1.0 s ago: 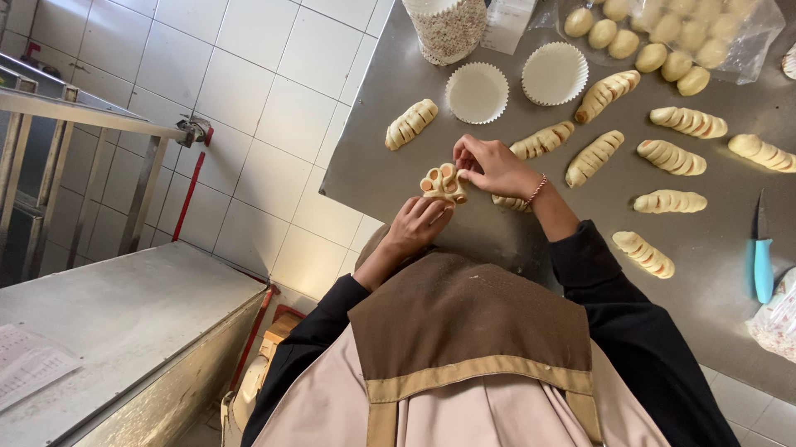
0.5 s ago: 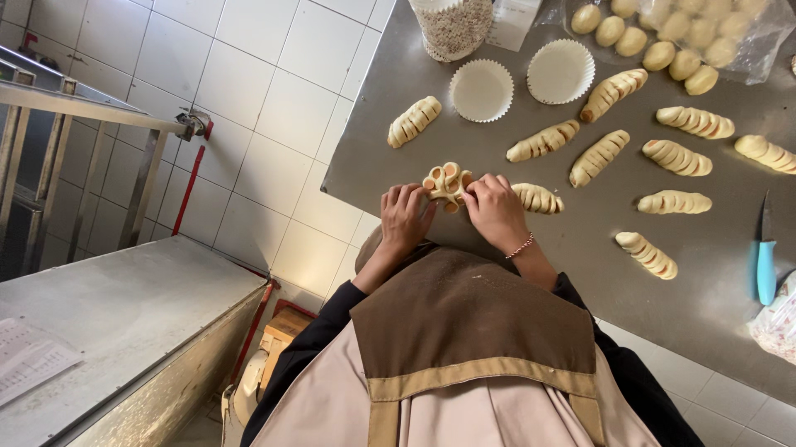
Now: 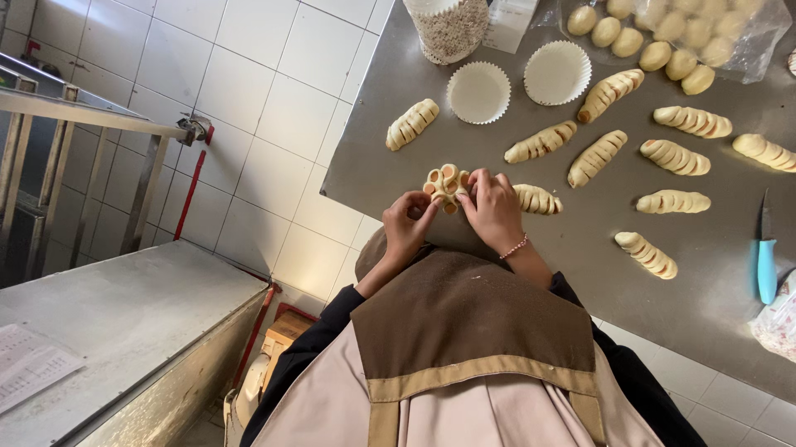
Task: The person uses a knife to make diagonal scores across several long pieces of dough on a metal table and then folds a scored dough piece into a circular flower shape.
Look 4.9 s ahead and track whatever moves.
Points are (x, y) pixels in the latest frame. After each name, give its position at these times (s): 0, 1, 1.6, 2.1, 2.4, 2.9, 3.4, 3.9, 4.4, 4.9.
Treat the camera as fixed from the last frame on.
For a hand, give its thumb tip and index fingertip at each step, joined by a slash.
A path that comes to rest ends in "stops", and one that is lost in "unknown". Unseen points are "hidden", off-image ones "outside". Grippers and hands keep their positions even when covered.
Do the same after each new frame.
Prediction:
flower-shaped dough with sausage slices: (446, 186) (448, 194) (446, 200) (475, 94) (467, 103) (466, 98) stops
left hand: (439, 203)/(429, 200) (437, 194)/(434, 168) (439, 197)/(435, 174) (467, 85)/(467, 71) (456, 101)/(460, 86) (453, 107)/(455, 95) (446, 110)/(444, 99) (451, 106)/(446, 94) (444, 107)/(449, 79) (440, 108)/(440, 85)
right hand: (457, 196)/(471, 188) (458, 197)/(468, 174) (449, 201)/(457, 183) (481, 92)/(487, 75) (477, 101)/(486, 90) (485, 90)/(480, 77) (470, 121)/(472, 119) (461, 85)/(474, 88) (481, 106)/(489, 95) (485, 108)/(489, 109)

